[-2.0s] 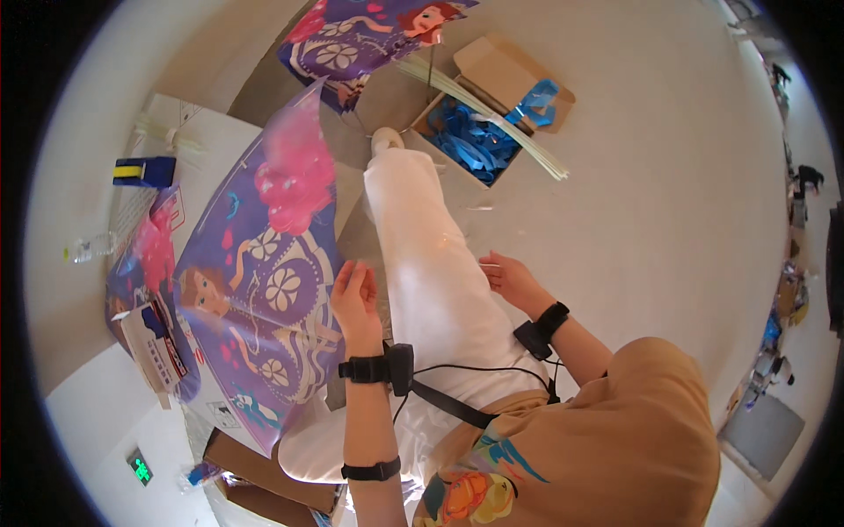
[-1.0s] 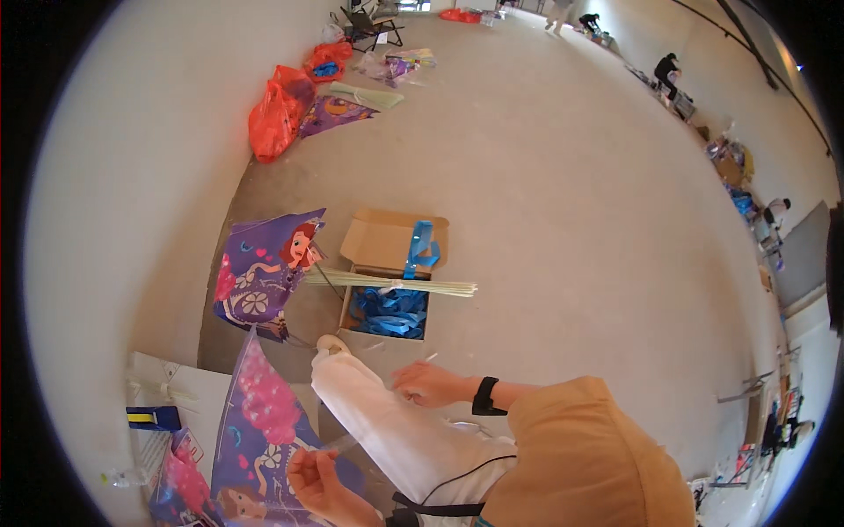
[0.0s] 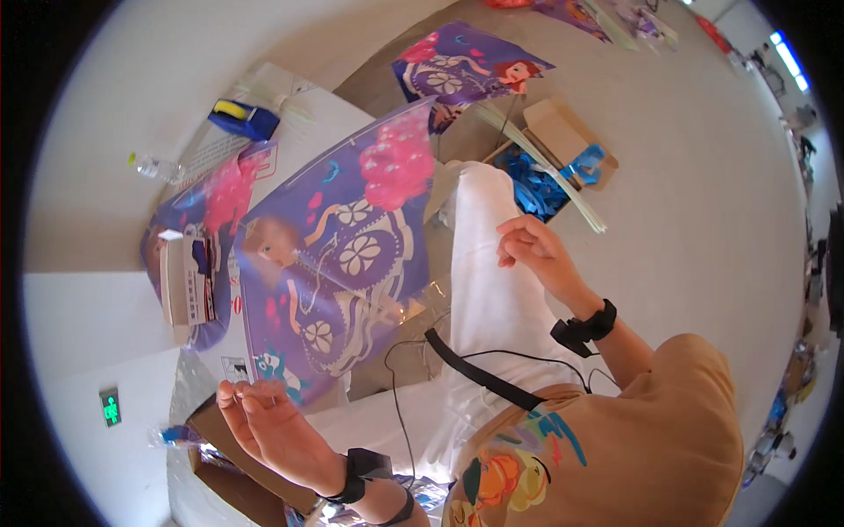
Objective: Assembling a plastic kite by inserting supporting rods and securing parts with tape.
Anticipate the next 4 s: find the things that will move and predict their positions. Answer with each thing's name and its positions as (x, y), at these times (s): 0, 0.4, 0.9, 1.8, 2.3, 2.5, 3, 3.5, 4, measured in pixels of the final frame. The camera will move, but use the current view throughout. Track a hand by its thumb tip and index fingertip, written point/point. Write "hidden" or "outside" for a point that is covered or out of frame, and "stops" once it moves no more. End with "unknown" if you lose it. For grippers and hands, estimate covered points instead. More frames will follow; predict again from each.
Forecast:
long strip of clear tape: (396, 323) (327, 373) (260, 419) (249, 406) (243, 360) (252, 359) (261, 357) stops
left hand: (248, 405)/(231, 380) (235, 462)/(220, 449) (247, 501)/(238, 495) (242, 481)/(238, 479) (262, 435)/(264, 443) (268, 430)/(269, 438) (274, 426)/(274, 433) stops
right hand: (511, 245)/(503, 235) (433, 280)/(401, 258) (285, 313)/(279, 305) (250, 303)/(253, 308) (234, 275)/(234, 268) (243, 272)/(246, 265) (252, 271)/(254, 266) stops

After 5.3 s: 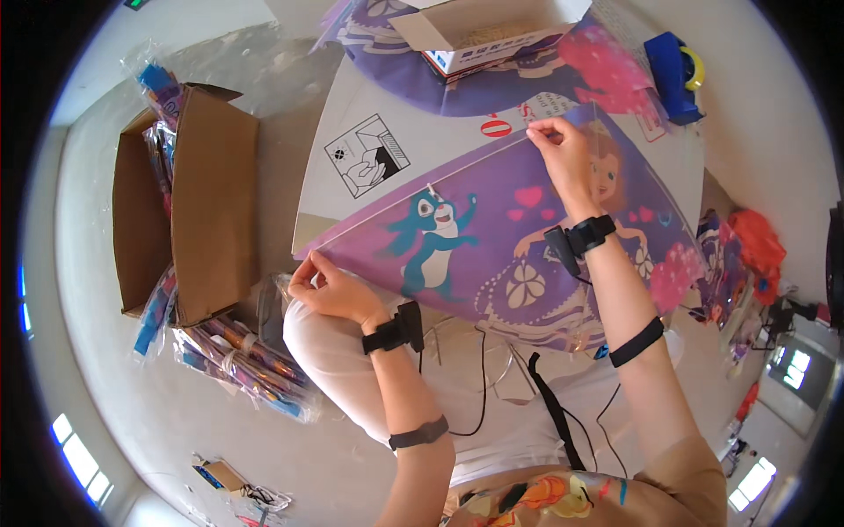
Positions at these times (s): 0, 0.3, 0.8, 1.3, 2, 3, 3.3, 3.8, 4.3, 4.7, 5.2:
left hand: (315, 250)/(313, 264) (316, 249)/(312, 262) (319, 244)/(315, 257) (318, 246)/(305, 259) (298, 266)/(268, 265) (376, 246)/(326, 232) (451, 242)/(418, 202) (366, 250)/(316, 237) (472, 206)/(452, 163) (470, 213)/(461, 168) unknown
right hand: (532, 130)/(534, 127) (533, 131)/(536, 128) (535, 131)/(537, 128) (533, 131)/(539, 127) (547, 122)/(552, 116) (525, 133)/(519, 122) (456, 202)/(443, 176) (501, 177)/(501, 139) (548, 175)/(558, 149) (700, 105)/(695, 108) (687, 94)/(682, 99)

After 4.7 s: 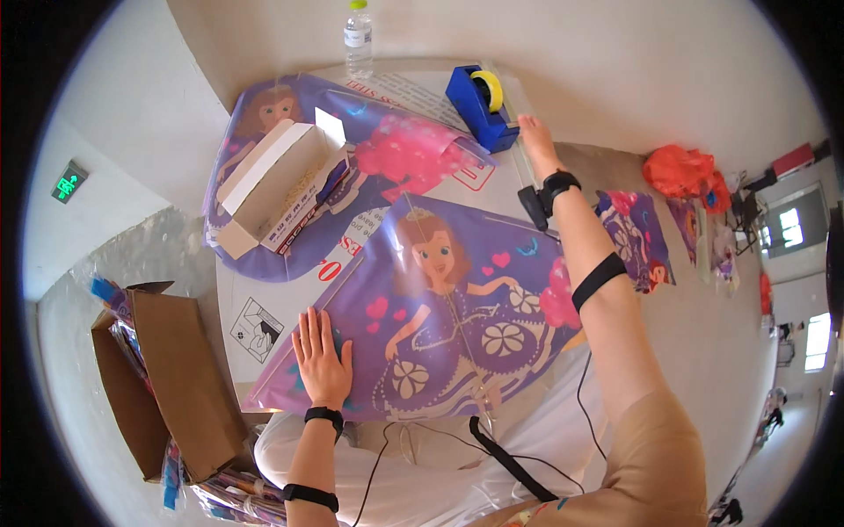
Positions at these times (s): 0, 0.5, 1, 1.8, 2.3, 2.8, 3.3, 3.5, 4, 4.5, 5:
right hand: (517, 112)/(519, 116) (501, 111)/(503, 118) (506, 127)/(508, 130) (331, 293)/(332, 287) (334, 293)/(350, 278) (337, 290)/(351, 273) (331, 286)/(339, 284) (327, 290)/(343, 286) (437, 211)/(447, 209) (507, 108)/(507, 120) (510, 117)/(511, 126)

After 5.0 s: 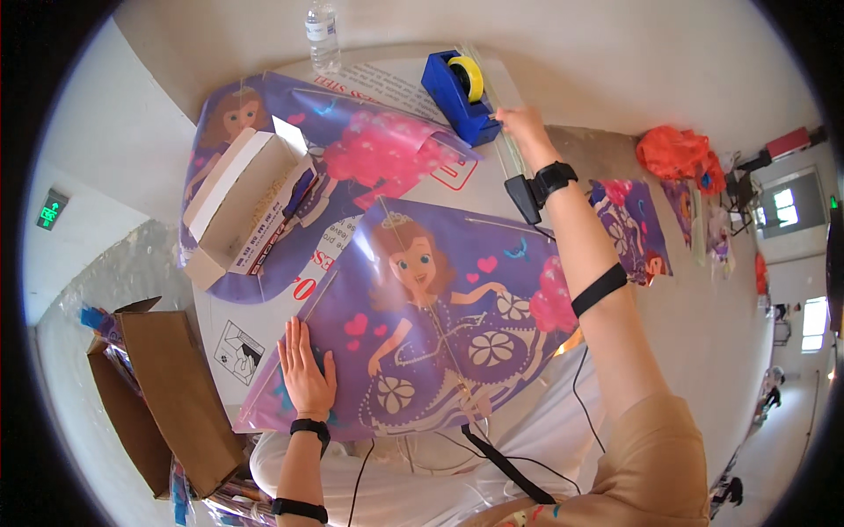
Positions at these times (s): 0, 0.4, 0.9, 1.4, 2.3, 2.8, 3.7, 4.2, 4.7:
left hand: (325, 352)/(303, 322) (323, 355)/(299, 325) (295, 356)/(265, 334) (289, 395)/(265, 372) (288, 391)/(268, 365) (283, 381)/(271, 358) (344, 345)/(298, 318) (351, 299)/(308, 269) (282, 346)/(246, 341)
right hand: (494, 105)/(496, 115) (489, 121)/(486, 124) (380, 259)/(378, 254) (282, 360)/(292, 344) (286, 354)/(298, 337) (291, 363)/(292, 363) (513, 432)/(517, 427) (512, 433)/(515, 429) (514, 392)/(519, 385)

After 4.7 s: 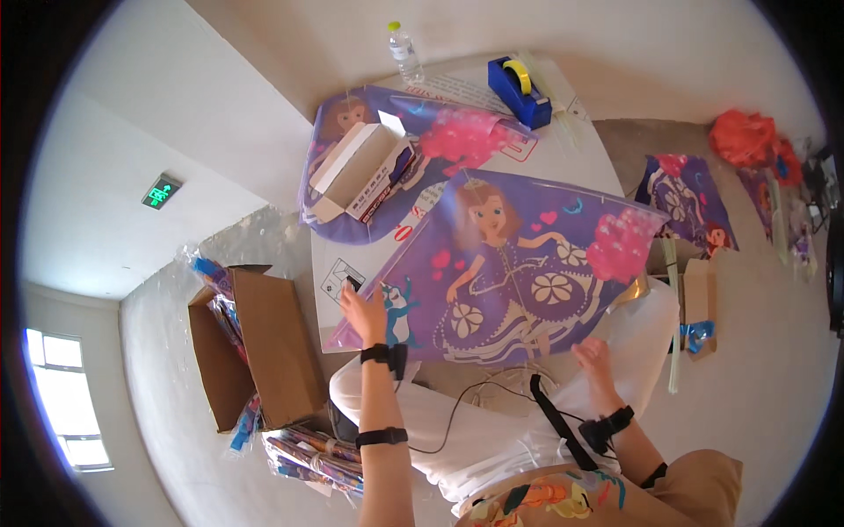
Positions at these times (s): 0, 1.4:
purple princess kite: (494, 270) (423, 209)
small white open box: (361, 171) (261, 308)
left hand: (380, 287)/(349, 282) (263, 364)/(256, 358)
right hand: (575, 344)/(583, 341) (382, 106)/(383, 108)

